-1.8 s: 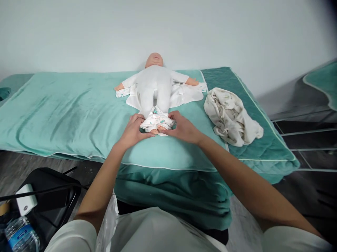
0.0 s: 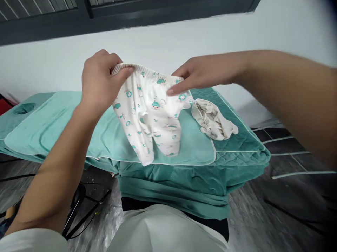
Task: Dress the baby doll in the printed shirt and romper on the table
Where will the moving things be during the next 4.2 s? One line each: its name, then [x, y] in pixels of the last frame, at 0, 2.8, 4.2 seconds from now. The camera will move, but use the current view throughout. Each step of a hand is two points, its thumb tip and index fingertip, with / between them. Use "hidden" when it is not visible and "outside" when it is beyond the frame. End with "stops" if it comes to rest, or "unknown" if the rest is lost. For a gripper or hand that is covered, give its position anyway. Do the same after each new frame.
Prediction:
white baby pants with teal print: [152, 109] [138, 129] [150, 87]
white baby shirt with teal print: [173, 102] [173, 102] [160, 102]
left hand: [131, 69]/[121, 75] [97, 102]/[101, 109] [143, 90]/[145, 80]
right hand: [165, 76]/[173, 81] [112, 91]/[120, 89] [154, 101]/[156, 105]

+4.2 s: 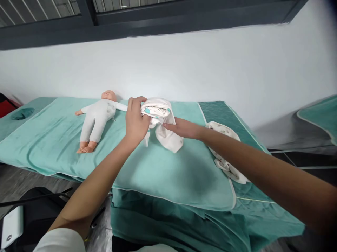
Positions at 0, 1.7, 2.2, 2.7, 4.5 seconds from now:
white baby pants with teal print: [155, 111] hidden [19, 229] [52, 217] [52, 217]
white baby shirt with teal print: [165, 127] hidden [31, 228] hidden hidden
cream printed baby shirt: hidden hidden hidden [238, 155] [186, 137]
cream printed baby romper: [225, 143] [225, 143] [225, 143] [225, 143] [178, 125]
right hand: [159, 126]/[160, 129] [157, 142]/[155, 139] [157, 142]/[155, 141] [181, 146]/[178, 141] [178, 129]/[178, 123]

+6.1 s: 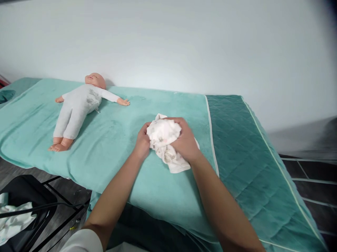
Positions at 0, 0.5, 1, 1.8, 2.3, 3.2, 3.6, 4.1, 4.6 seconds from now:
cream printed baby shirt: [171, 153] [173, 141] [174, 141] [172, 142] [160, 153] [141, 145] [147, 151] [146, 151] [144, 148]
cream printed baby romper: [164, 131] [198, 134] [222, 137] [225, 140] stops
left hand: [159, 131]/[156, 127] [157, 126]/[154, 127] [157, 125]/[154, 127] [158, 126]/[154, 128] [164, 133]/[164, 132] [96, 112]/[106, 101] [95, 116]/[99, 115] [115, 122]/[113, 121] [136, 134]/[137, 127]

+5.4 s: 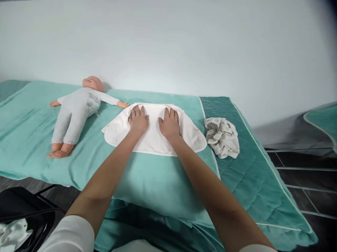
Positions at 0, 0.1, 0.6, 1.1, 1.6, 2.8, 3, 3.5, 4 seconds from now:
left hand: [147, 116]/[142, 107] [147, 115]/[142, 107] [147, 120]/[140, 113] [147, 137]/[143, 128] [142, 154]/[140, 152] [102, 117]/[102, 118] [100, 117]/[100, 116] [98, 126]/[98, 119] [103, 126]/[102, 118]
right hand: [161, 119]/[167, 109] [161, 117]/[167, 108] [160, 122]/[164, 115] [160, 140]/[165, 130] [166, 160]/[170, 145] [133, 129]/[138, 118] [129, 138]/[132, 126] [143, 149]/[138, 141] [193, 128]/[195, 129]

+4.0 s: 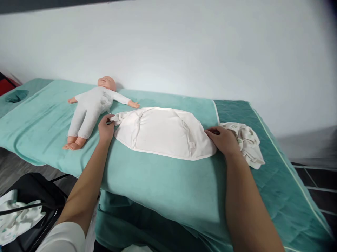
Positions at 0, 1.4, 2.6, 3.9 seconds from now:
baby doll: [94, 103] [94, 103] [94, 103] [108, 104]
cream printed baby shirt: [163, 133] [163, 133] [163, 132] [184, 144]
left hand: [113, 123]/[113, 115] [113, 119]/[113, 115] [112, 122]/[115, 117] [95, 98]/[103, 105]
right hand: [205, 132]/[206, 132] [196, 131]/[196, 124] [165, 126]/[172, 119] [113, 79]/[121, 85]

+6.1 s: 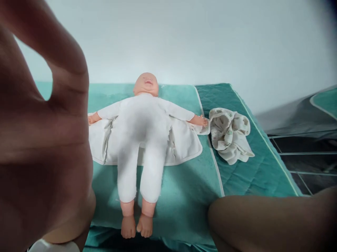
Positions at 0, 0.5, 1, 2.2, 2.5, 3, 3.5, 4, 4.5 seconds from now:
baby doll: [143, 127] [143, 127] [143, 127] [144, 136] [142, 136] [145, 135] [146, 134] [144, 131] [144, 128]
cream printed baby shirt: [179, 141] [179, 141] [179, 141] [131, 136] [128, 135] [123, 135] [125, 135] [127, 132] [121, 131]

